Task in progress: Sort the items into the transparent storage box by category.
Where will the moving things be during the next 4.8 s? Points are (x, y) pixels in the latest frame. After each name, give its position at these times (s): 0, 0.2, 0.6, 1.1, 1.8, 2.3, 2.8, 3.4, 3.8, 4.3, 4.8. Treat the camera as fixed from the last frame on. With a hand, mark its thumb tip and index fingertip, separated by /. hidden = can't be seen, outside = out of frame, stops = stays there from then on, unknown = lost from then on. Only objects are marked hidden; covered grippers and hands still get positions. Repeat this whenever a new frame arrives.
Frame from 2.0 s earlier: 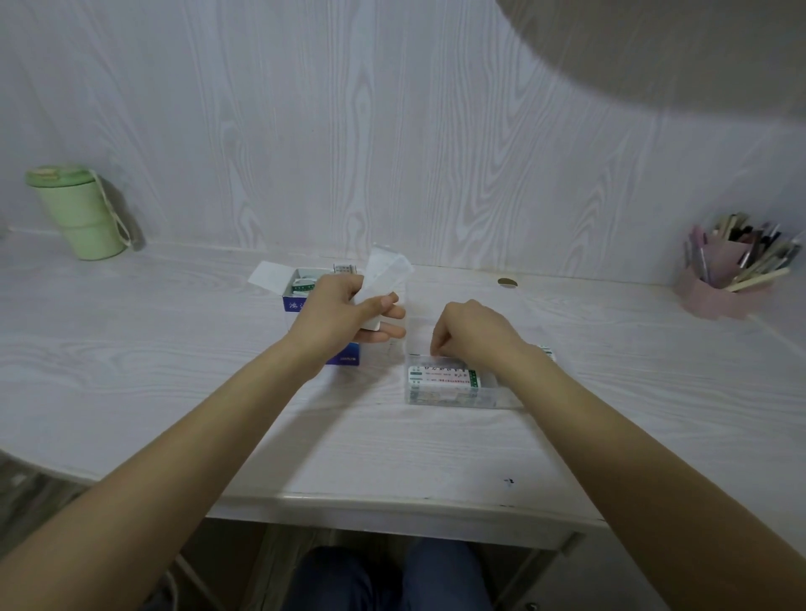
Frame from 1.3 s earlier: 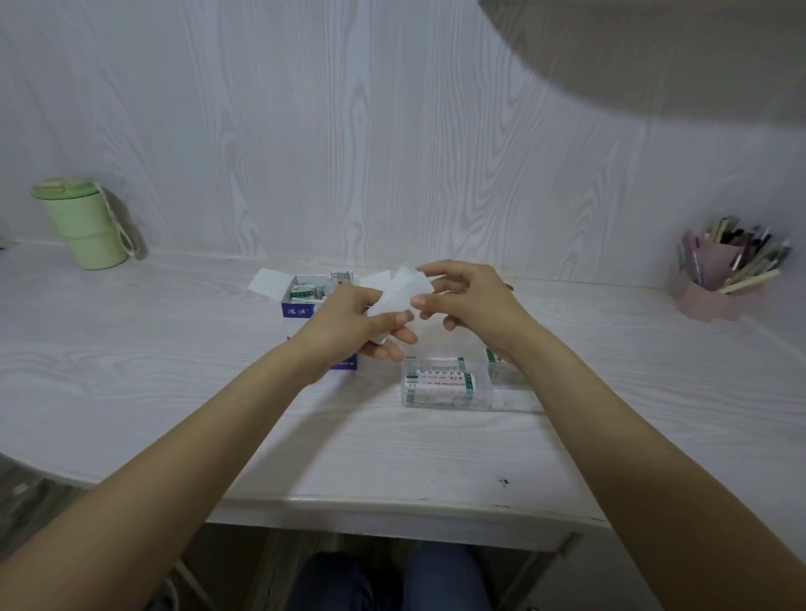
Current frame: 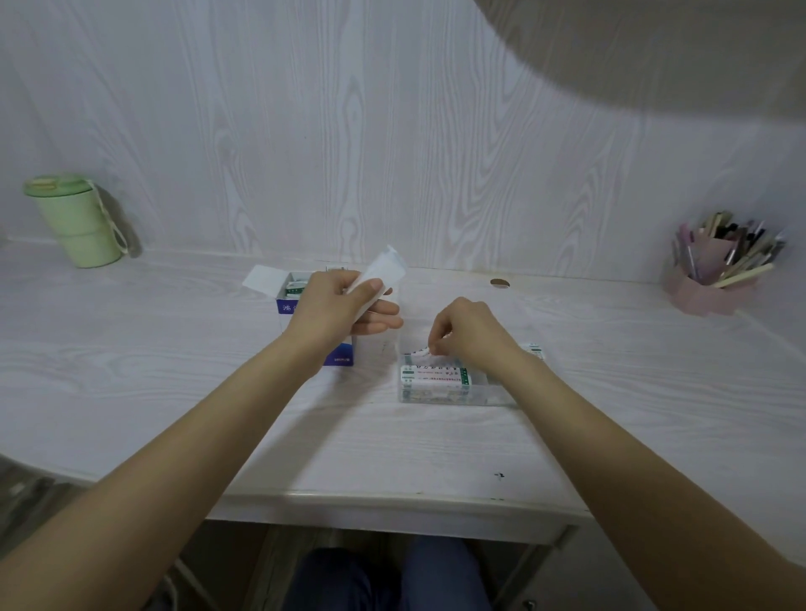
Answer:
bunch of white wrapped bandages: (379, 277) (378, 277) (406, 288) (467, 298) (474, 286) (455, 306) (440, 327) (426, 360) stops
white wrapped bandage: hidden hidden hidden (489, 305) (516, 390) stops
left hand: (377, 280)/(389, 290) (376, 280)/(387, 291) (411, 299)/(418, 298) (466, 302)/(473, 311) (471, 297)/(487, 309) (451, 315)/(459, 326) (420, 336)/(421, 312) (396, 318)/(406, 326) (397, 327)/(410, 330) (399, 326)/(409, 331) (401, 318)/(411, 323)
right hand: (436, 346)/(432, 352) (407, 327)/(440, 361) (431, 286)/(431, 286) (514, 298)/(510, 307) (543, 371)/(535, 383) (502, 351)/(519, 376) (462, 320)/(459, 314) (418, 327)/(460, 370) (441, 345)/(443, 361) (462, 329)/(462, 337) (449, 332)/(456, 337)

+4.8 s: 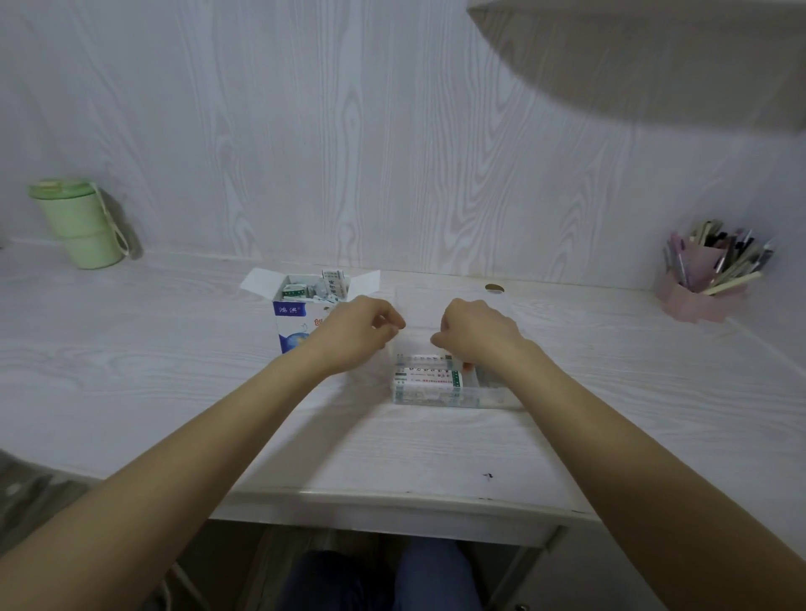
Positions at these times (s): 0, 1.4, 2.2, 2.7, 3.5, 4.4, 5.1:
bunch of green-and-white bandages: (332, 282) (331, 284) (335, 253) (373, 238) (416, 313) (400, 307) (398, 295)
left hand: (394, 321)/(404, 325) (307, 312)/(312, 276) (326, 292)/(311, 251) (366, 234)/(371, 216) (412, 313)/(417, 300) (400, 309)/(394, 288) (394, 301)/(399, 288)
right hand: (441, 334)/(449, 339) (347, 263)/(325, 269) (351, 232)/(347, 225) (389, 236)/(378, 233) (427, 318)/(439, 291) (424, 313)/(433, 306) (416, 310)/(435, 293)

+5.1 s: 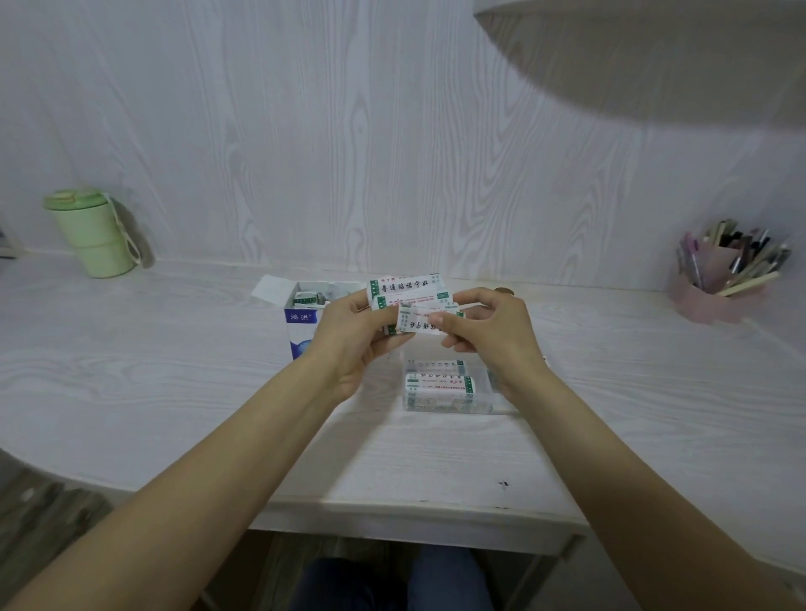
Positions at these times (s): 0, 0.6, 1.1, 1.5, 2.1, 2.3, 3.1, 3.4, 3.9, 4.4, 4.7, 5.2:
bunch of green-and-white bandages: (411, 301) (407, 303) (405, 294) (384, 286) (386, 285) (386, 286) (399, 288) (402, 284) (378, 278) (385, 282) (388, 288) (391, 277)
green-and-white wrapped bandage: hidden hidden (426, 333) (451, 339) (428, 364) (425, 365) (437, 366) (437, 366) (437, 366) hidden hidden hidden
green-and-white wrapped bandage: hidden hidden hidden hidden hidden hidden hidden (410, 306) (444, 335) (428, 366) (436, 366) (436, 366)
left hand: (407, 307)/(411, 295) (406, 305)/(398, 290) (406, 302)/(402, 287) (387, 295)/(383, 281) (387, 293)/(381, 279) (389, 296)/(383, 278) (404, 299)/(396, 281) (394, 282)/(397, 280) (370, 279)/(367, 272) (376, 284)/(374, 276) (385, 294)/(381, 277) (393, 286)/(391, 276)
right hand: (429, 316)/(447, 299) (432, 319)/(443, 300) (432, 322)/(437, 299) (460, 333)/(450, 327) (441, 352)/(437, 348) (449, 349)/(443, 349) (430, 267)/(416, 280) (424, 301)/(430, 287) (457, 326)/(453, 324) (443, 354)/(444, 344) (426, 296)/(410, 284) (421, 293)/(432, 291)

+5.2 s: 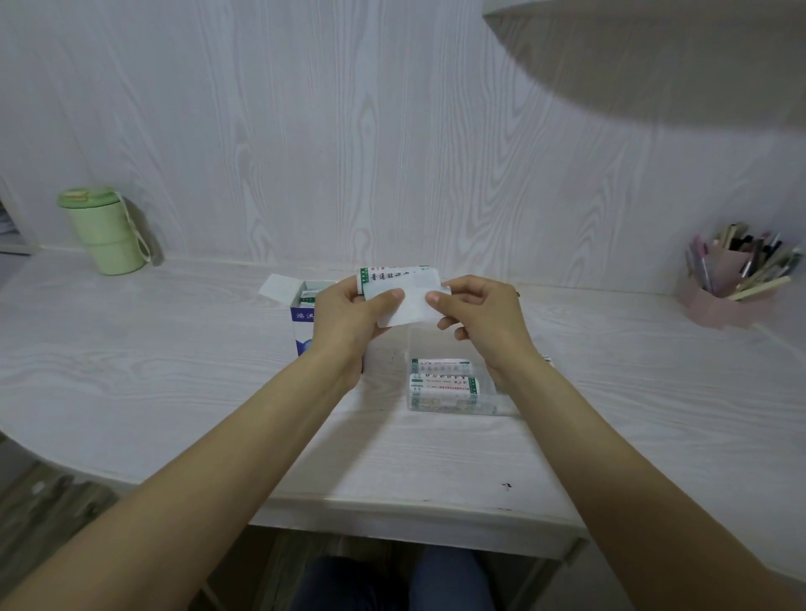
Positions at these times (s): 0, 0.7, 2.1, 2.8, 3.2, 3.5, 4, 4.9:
bunch of green-and-white bandages: (397, 277) (394, 281) (402, 288) (450, 337) (443, 361) stops
green-and-white wrapped bandage: (413, 307) (421, 299) (433, 366) (444, 365) hidden hidden hidden hidden
left hand: (398, 286)/(396, 275) (383, 280)/(396, 286) (384, 277)/(399, 287) (409, 317)/(413, 300) (425, 333)/(430, 335) (430, 333)/(430, 340) (425, 340)/(430, 343) (321, 323)/(327, 282)
right hand: (426, 293)/(437, 291) (443, 293)/(447, 299) (456, 355)/(448, 355) (461, 327)/(459, 327) (453, 342)/(453, 343) (472, 335)/(483, 334) (458, 356)/(473, 349) (351, 297)/(348, 292)

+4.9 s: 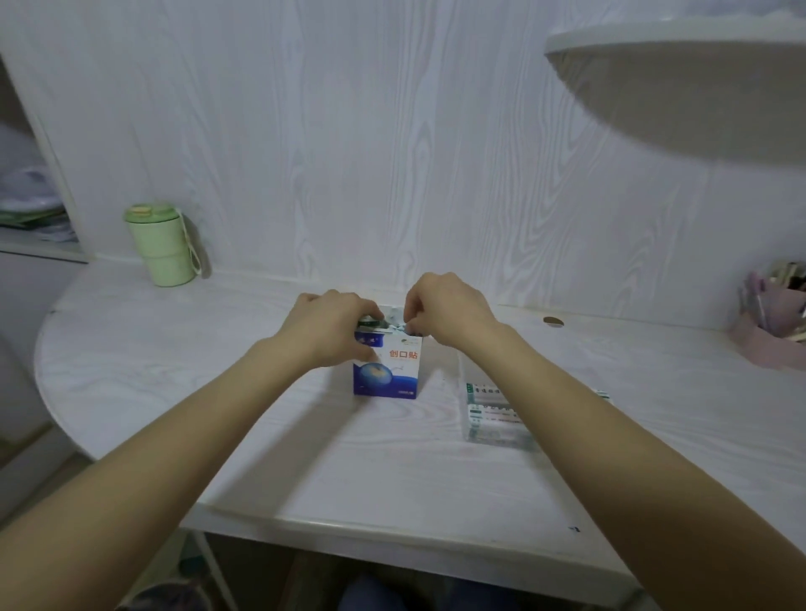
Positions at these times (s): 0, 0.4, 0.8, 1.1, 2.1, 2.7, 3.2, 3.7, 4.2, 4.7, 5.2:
bunch of blue and green bandages: hidden hidden (397, 324) (404, 311) (458, 295) (489, 318) (471, 324) (447, 318) (463, 321) (464, 318) (449, 307)
green-and-white wrapped bandage: hidden hidden hidden hidden hidden (515, 342) (493, 365) (493, 390) (503, 397) stops
green-and-white wrapped bandage: hidden hidden hidden hidden hidden hidden hidden hidden hidden (475, 360) (498, 350)
left hand: (380, 348)/(385, 307) (374, 342)/(382, 306) (376, 337)/(384, 309) (389, 309)/(384, 285) (469, 282)/(483, 301) (509, 326)/(511, 320) (498, 354)/(485, 330) (470, 332)/(459, 316) (490, 350)/(478, 322) (487, 327)/(479, 313) (475, 317)/(461, 298)
right hand: (410, 323)/(407, 318) (409, 306)/(397, 303) (405, 314)/(397, 314) (411, 281)/(402, 287) (479, 282)/(481, 262) (526, 339)/(530, 321) (511, 352)/(511, 334) (513, 375)/(509, 376) (483, 331)/(484, 343) (492, 336)/(497, 324) (519, 344)/(522, 345)

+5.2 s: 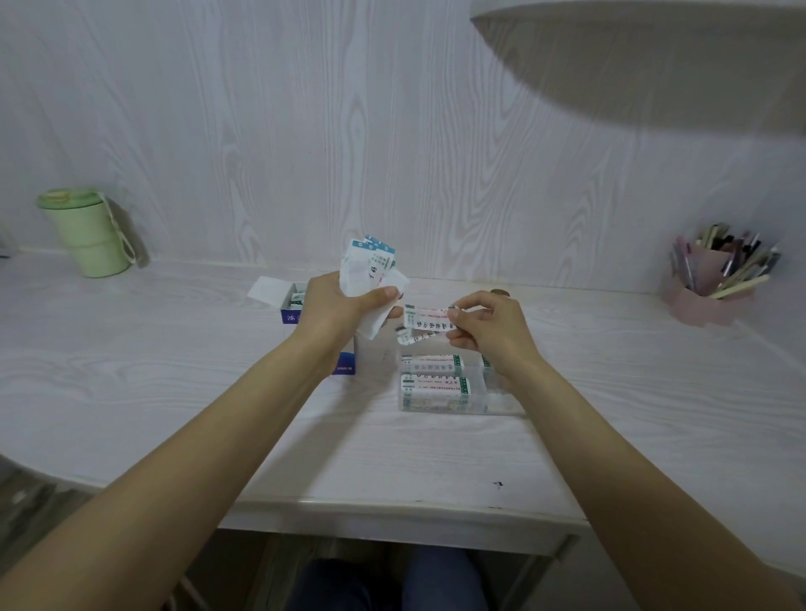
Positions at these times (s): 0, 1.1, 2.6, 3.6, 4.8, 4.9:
bunch of blue and green bandages: (371, 278) (403, 298) (383, 285) (397, 291) (385, 285) (392, 289)
green-and-white wrapped bandage: (429, 320) (432, 363) hidden hidden hidden hidden
green-and-white wrapped bandage: hidden hidden (420, 310) (433, 362) hidden hidden
left hand: (397, 287)/(382, 269) (424, 297)/(426, 296) (402, 285)/(396, 277) (419, 297)/(416, 286) (411, 295)/(400, 271) (422, 307)/(411, 281)
right hand: (449, 313)/(451, 313) (426, 308)/(427, 309) (433, 306)/(435, 298) (417, 302)/(423, 313) (426, 311)/(425, 316) (427, 274)/(423, 287)

